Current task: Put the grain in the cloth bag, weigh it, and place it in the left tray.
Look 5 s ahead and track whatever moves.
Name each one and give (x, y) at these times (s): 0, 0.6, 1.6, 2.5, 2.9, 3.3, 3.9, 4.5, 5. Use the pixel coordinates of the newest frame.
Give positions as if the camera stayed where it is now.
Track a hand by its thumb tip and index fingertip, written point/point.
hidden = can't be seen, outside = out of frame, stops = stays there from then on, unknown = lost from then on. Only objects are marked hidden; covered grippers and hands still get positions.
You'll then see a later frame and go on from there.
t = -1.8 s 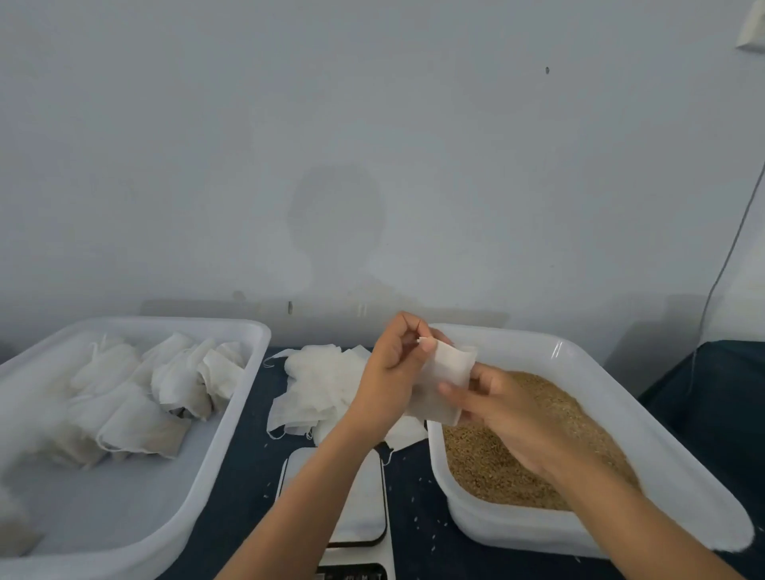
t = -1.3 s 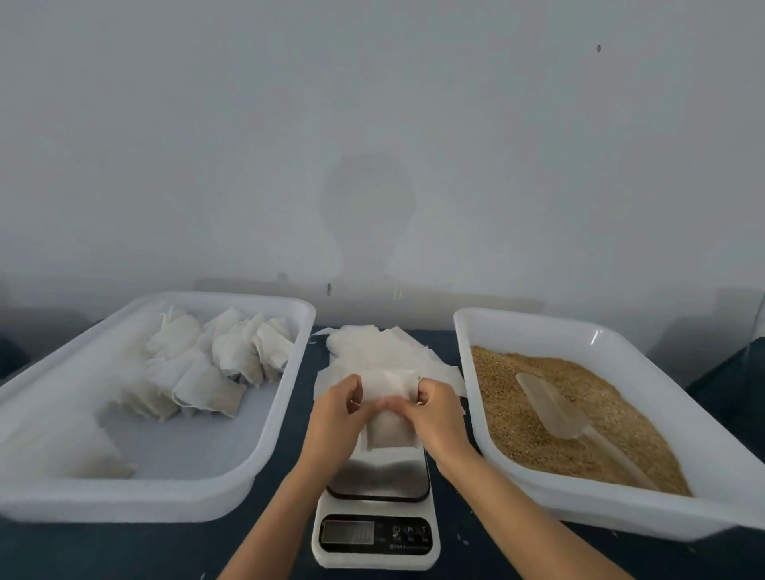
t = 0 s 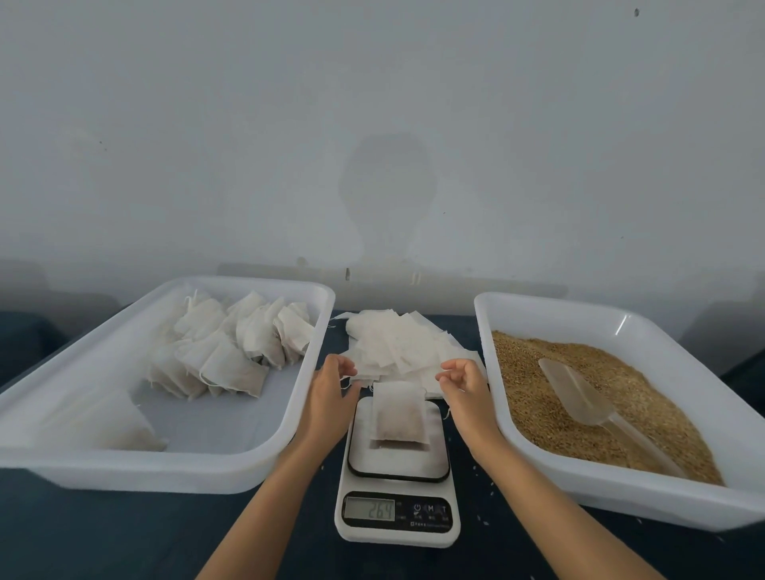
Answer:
white cloth bag: (398, 414) (399, 413) (163, 414) (141, 431) (141, 431) (141, 431) (141, 431) (141, 431) hidden
white cloth bag: hidden hidden hidden hidden hidden hidden (423, 297) (586, 394) (586, 404)
left hand: (356, 380)/(352, 369) (403, 394)/(379, 371) (156, 395)/(143, 377) (266, 325)/(268, 323) (295, 335)/(292, 340) (301, 329)/(305, 332) (357, 316)/(356, 314) (589, 362)/(582, 367) (589, 387)/(577, 386)
right hand: (442, 377)/(440, 367) (406, 390)/(414, 375) (204, 415)/(177, 417) (379, 317)/(372, 311) (404, 360)/(415, 340) (396, 374)/(413, 348) (439, 294)/(451, 313) (578, 370)/(562, 378) (580, 370)/(575, 400)

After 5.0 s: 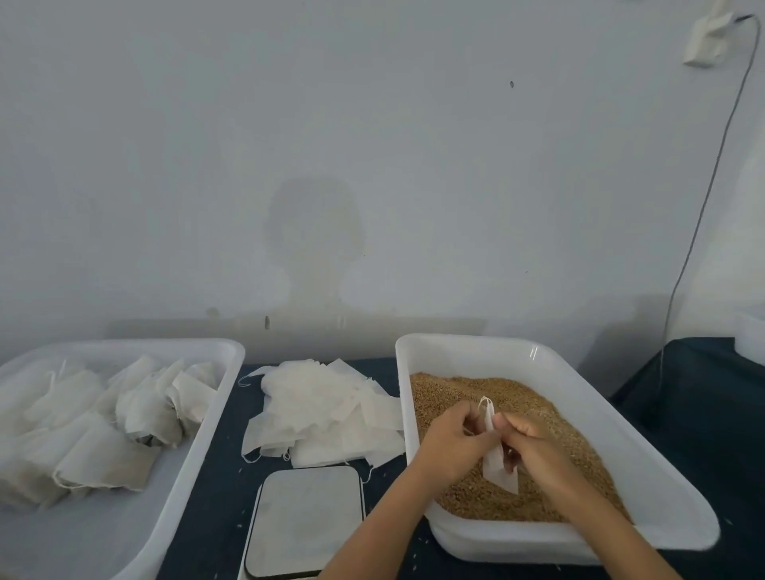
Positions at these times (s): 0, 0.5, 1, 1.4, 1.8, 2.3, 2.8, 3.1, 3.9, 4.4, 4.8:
white cloth bag: (497, 452) (498, 440) (479, 407) (457, 388) (459, 393) (474, 427) (475, 419) (472, 424) (451, 410) (446, 403) (362, 417)
clear plastic scoop: hidden hidden (521, 447) (570, 431) (532, 475) (564, 407) (547, 395) (531, 382) (541, 438) (514, 461) (485, 478)
left hand: (498, 433)/(487, 434) (483, 437)/(491, 426) (486, 426)/(490, 417) (460, 401)/(469, 386) (456, 409)/(470, 395) (467, 430)/(471, 426) (482, 424)/(476, 420) (483, 426)/(477, 420) (422, 374)/(423, 384) (421, 369)/(422, 377) (358, 371)/(355, 374)
right hand: (489, 415)/(487, 448) (498, 426)/(505, 455) (513, 458)/(527, 453) (581, 426)/(578, 426) (532, 471)/(520, 462) (582, 416)/(584, 418) (564, 393)/(565, 394) (553, 366)/(548, 374) (559, 435)/(552, 435) (490, 418)/(487, 406) (372, 412)/(378, 417)

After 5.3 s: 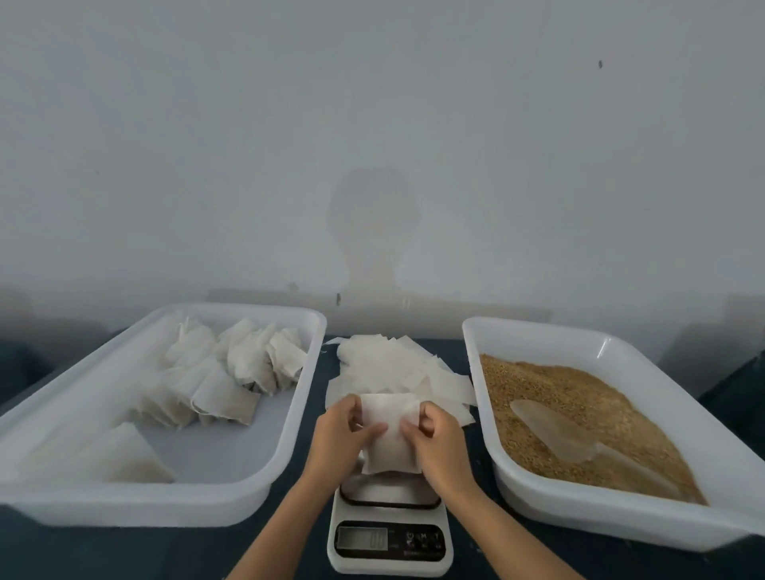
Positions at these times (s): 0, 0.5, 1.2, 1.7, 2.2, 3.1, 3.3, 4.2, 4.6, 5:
white cloth bag: (390, 433) (394, 437) (394, 440) (395, 436) (341, 378) (137, 458) (143, 459) stops
white cloth bag: hidden hidden hidden hidden hidden hidden hidden hidden (467, 336) (554, 393)
left hand: (384, 425)/(363, 428) (364, 409)/(348, 394) (350, 407)/(340, 398) (401, 424)/(374, 395) (348, 352)/(333, 369) (135, 445)/(129, 421) (184, 382)/(179, 370) (287, 365)/(288, 360) (430, 348)/(423, 339) (534, 376)/(508, 356)
right hand: (400, 420)/(407, 432) (430, 416)/(432, 395) (439, 412)/(441, 399) (403, 412)/(412, 396) (351, 350)/(353, 332) (195, 476)/(167, 488) (217, 411)/(194, 422) (414, 365)/(407, 369) (486, 329)/(479, 327) (571, 387)/(560, 388)

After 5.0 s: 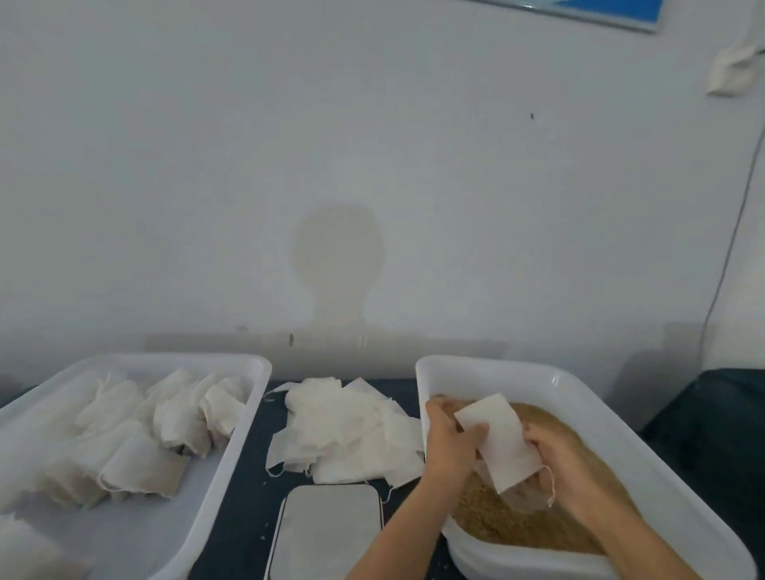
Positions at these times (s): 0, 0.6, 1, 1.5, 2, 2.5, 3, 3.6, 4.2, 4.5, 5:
white cloth bag: (501, 441) (533, 457) (512, 457) (511, 459) (516, 450) (506, 439) (474, 412) (478, 423) (502, 443) (506, 450) (497, 458)
clear plastic scoop: (528, 496) (528, 496) (528, 496) (528, 496) (528, 496) (539, 496) (577, 481) (548, 510) (593, 447) (585, 447) (571, 431)
left hand: (481, 424)/(455, 403) (532, 458)/(522, 455) (509, 427)/(510, 450) (516, 443)/(505, 452) (518, 441)/(509, 457) (493, 421)/(492, 426) (481, 410)/(482, 405) (482, 429)/(486, 422) (490, 450)/(497, 444) (505, 456)/(503, 451) (507, 455)/(499, 449)
right hand: (518, 434)/(507, 436) (516, 438)/(527, 458) (505, 436)/(489, 447) (509, 441)/(501, 455) (514, 433)/(514, 459) (543, 510)/(550, 498) (585, 488)/(586, 473) (559, 513)/(552, 500) (624, 461)/(619, 464) (608, 453)/(606, 453) (590, 430)/(578, 417)

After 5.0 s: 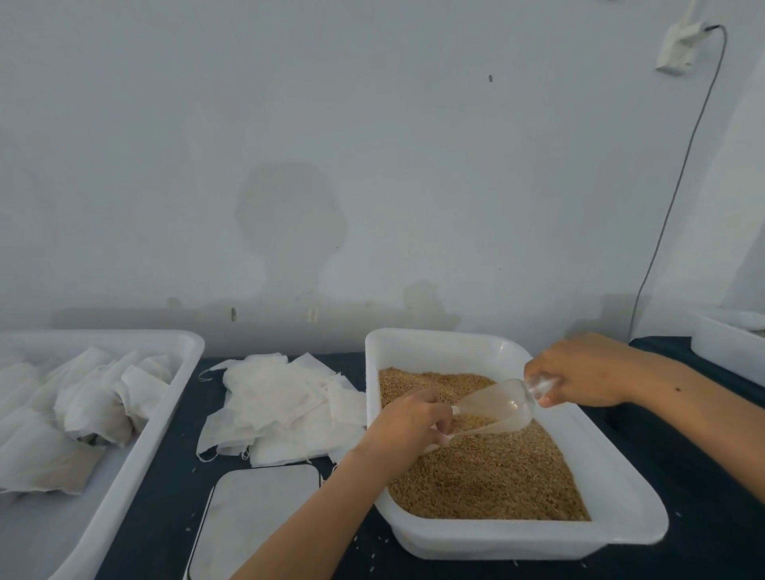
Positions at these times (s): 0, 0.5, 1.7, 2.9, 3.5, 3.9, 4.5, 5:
white cloth bag: (440, 431) (426, 433) (321, 437) (264, 492) (267, 490) (252, 488) outside outside
clear plastic scoop: (512, 401) (530, 407) (447, 455) stops
left hand: (450, 427)/(443, 421) (429, 392)/(428, 393) (328, 417)/(309, 400) (226, 446)/(209, 437) (218, 449)/(220, 445) (264, 453)/(252, 426) outside outside
right hand: (530, 399)/(520, 386) (543, 419)/(553, 429) (335, 414)/(323, 409) (320, 440)/(322, 427) (313, 446)/(313, 435) (270, 439)/(270, 427) (60, 445)/(17, 436) outside

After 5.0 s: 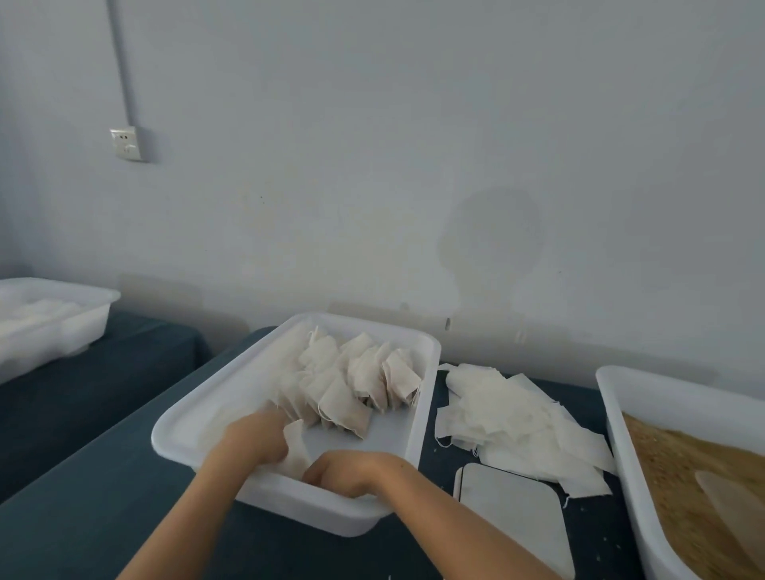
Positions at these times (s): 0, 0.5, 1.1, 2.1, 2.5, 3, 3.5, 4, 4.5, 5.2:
white cloth bag: (293, 451) (320, 461) (320, 461) (320, 461) (320, 461) (320, 461) (320, 461) hidden hidden hidden
white cloth bag: hidden hidden hidden outside outside (753, 529) (755, 538) (746, 496) (712, 474) (714, 502)
clear plastic scoop: (739, 514) (739, 514) (739, 514) (739, 514) (739, 514) (739, 514) (739, 514) outside outside outside
left hand: (277, 441)/(279, 417) (323, 406)/(309, 390) (335, 395)/(332, 391) outside/(729, 460) outside (751, 498)/(753, 524) (745, 510)/outside (740, 506)/(747, 512) (713, 479)/(730, 460) (693, 499)/(710, 487)
right hand: (314, 488)/(307, 488) (440, 382)/(421, 381) (516, 412)/(511, 403) outside/(762, 510) outside/(752, 503) (753, 499)/(726, 512) outside outside outside outside

